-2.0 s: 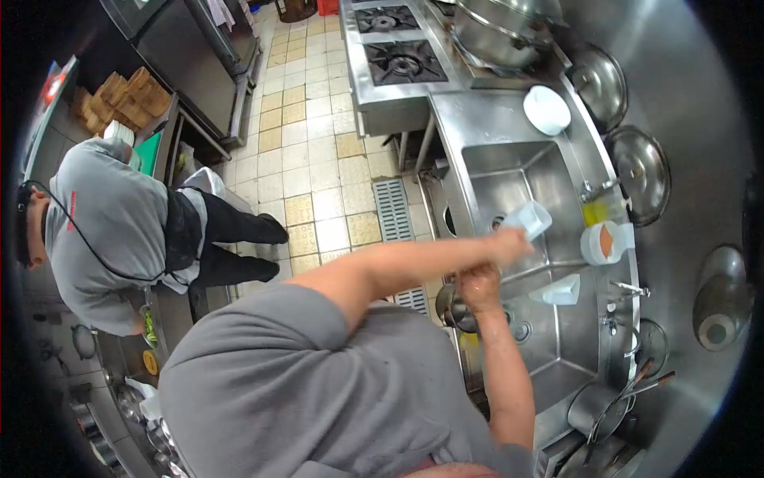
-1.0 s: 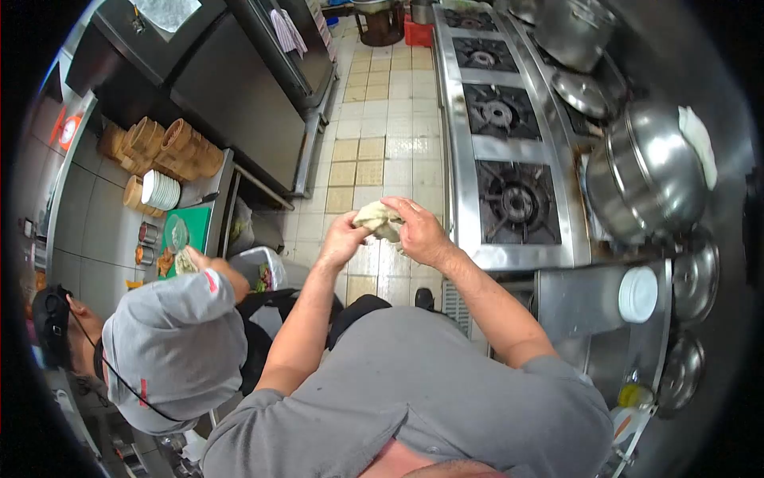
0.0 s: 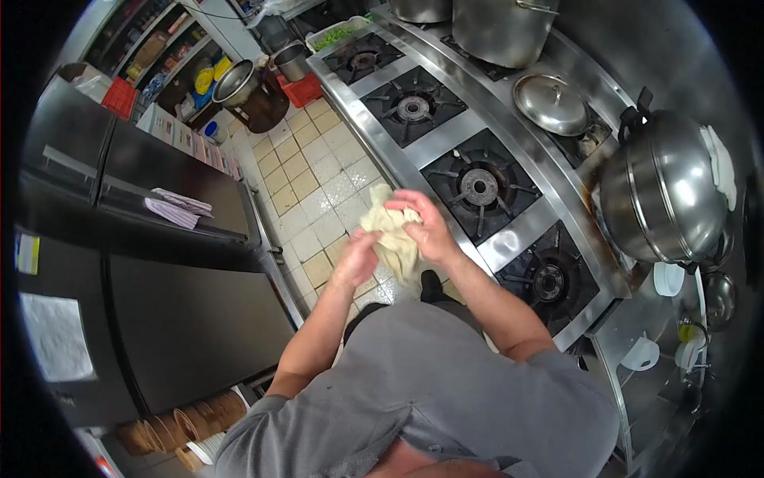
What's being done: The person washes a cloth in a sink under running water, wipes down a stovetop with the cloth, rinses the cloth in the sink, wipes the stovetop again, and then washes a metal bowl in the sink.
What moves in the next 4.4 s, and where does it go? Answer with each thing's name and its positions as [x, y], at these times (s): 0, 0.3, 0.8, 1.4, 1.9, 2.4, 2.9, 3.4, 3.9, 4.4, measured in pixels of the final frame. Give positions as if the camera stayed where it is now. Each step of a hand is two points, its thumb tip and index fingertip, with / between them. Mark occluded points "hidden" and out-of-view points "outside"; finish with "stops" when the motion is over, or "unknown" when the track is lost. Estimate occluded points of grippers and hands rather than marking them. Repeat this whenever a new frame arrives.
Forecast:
pale yellow cloth: [392, 233] [326, 186] [325, 154] [356, 206] [414, 261] [457, 353] [474, 290] [509, 247] [520, 239] [493, 294]
left hand: [378, 231]/[387, 216] [303, 182]/[320, 166] [297, 135]/[312, 132] [324, 152]/[337, 142] [382, 161]/[392, 165] [467, 336]/[474, 337] [473, 298]/[489, 285] [501, 257]/[515, 245] [510, 253]/[527, 245] [479, 317]/[497, 298]
right hand: [406, 226]/[398, 191] [356, 159]/[347, 172] [348, 174]/[373, 157] [371, 274]/[395, 264] [482, 304]/[481, 307] [469, 379]/[507, 378] [489, 307]/[485, 296] [495, 390]/[491, 386] [431, 401]/[433, 401] [434, 435]/[435, 434]

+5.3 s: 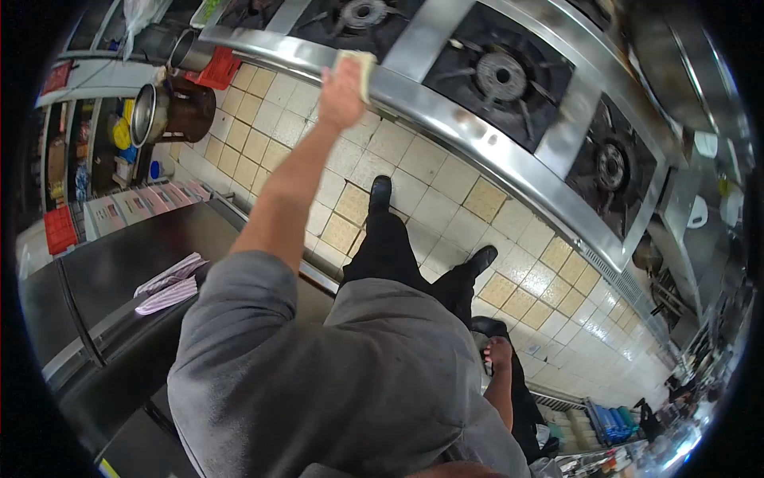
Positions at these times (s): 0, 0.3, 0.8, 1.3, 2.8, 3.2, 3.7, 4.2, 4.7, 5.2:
pale yellow cloth: [355, 72] [351, 68] [281, 47] [235, 42] outside outside [352, 72] [437, 17] [445, 13] [445, 13]
left hand: [362, 95]/[356, 61] [368, 95]/[364, 63] [291, 67]/[291, 44] [246, 54]/[246, 38] outside [283, 21]/[288, 4] [347, 100]/[364, 80] [444, 16]/[442, 9] [711, 175]/[716, 169] [683, 283]/[683, 277]
right hand: [493, 337]/[490, 339] [472, 290]/[473, 288] [449, 235]/[449, 237] [331, 161]/[341, 163] [268, 192]/[275, 194] [319, 250]/[322, 251] [345, 290]/[349, 291] [420, 332]/[413, 335] [422, 340]/[414, 339] [611, 380]/[605, 378]

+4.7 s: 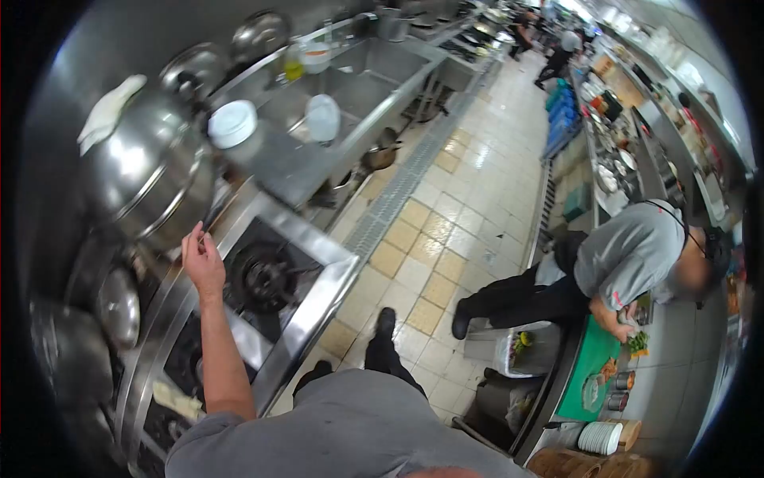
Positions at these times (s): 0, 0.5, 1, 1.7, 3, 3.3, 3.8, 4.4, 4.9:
small steel bowl: hidden hidden hidden [639, 212] [639, 212] [633, 228] [649, 194] [493, 100] [416, 70]
left hand: [205, 239]/[199, 227] [353, 177]/[349, 175] [419, 110]/[417, 108] [422, 128]/[420, 132] [496, 131]/[492, 135] [505, 145]/[500, 147] [520, 126]/[513, 124] [489, 102]/[490, 106] [418, 75]/[421, 77]
right hand: [439, 426]/[438, 432] [490, 208]/[490, 214] [495, 234]/[496, 241] [498, 125]/[498, 129] [641, 227]/[639, 229] [640, 237]/[640, 240] [651, 201]/[651, 205] [507, 94]/[507, 98] [414, 40]/[409, 46]

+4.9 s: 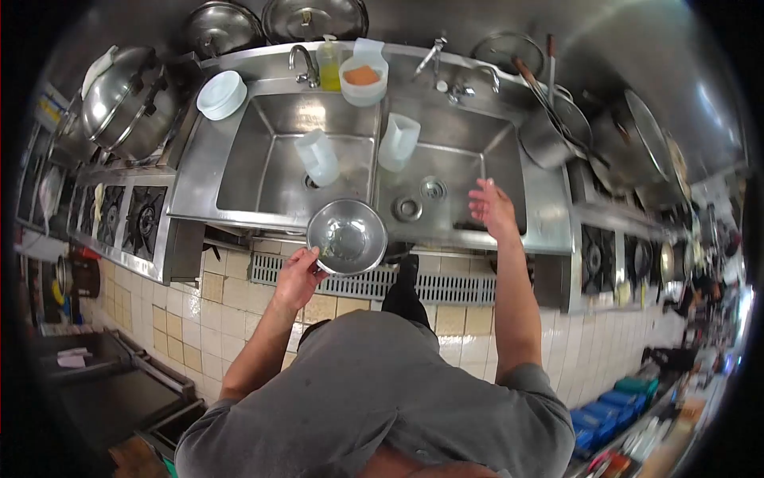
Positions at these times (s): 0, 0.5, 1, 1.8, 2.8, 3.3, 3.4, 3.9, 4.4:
small steel bowl: [346, 237] [441, 135] [481, 142] [473, 152] [477, 151] [461, 160] [473, 160] [480, 138] [424, 181]
left hand: [315, 249]/[314, 256] [425, 141]/[424, 148] [470, 143]/[465, 143] [481, 159]/[474, 163] [474, 145]/[470, 143] [462, 152]/[459, 152] [471, 150]/[467, 150] [477, 160]/[477, 156] [419, 210]/[422, 200]
right hand: [490, 182]/[478, 183] [471, 87]/[468, 86] [501, 145]/[497, 141] [488, 148]/[489, 142] [487, 141]/[488, 143] [454, 158]/[452, 162] [463, 150]/[459, 151] [485, 93]/[479, 95] [475, 129]/[478, 128]

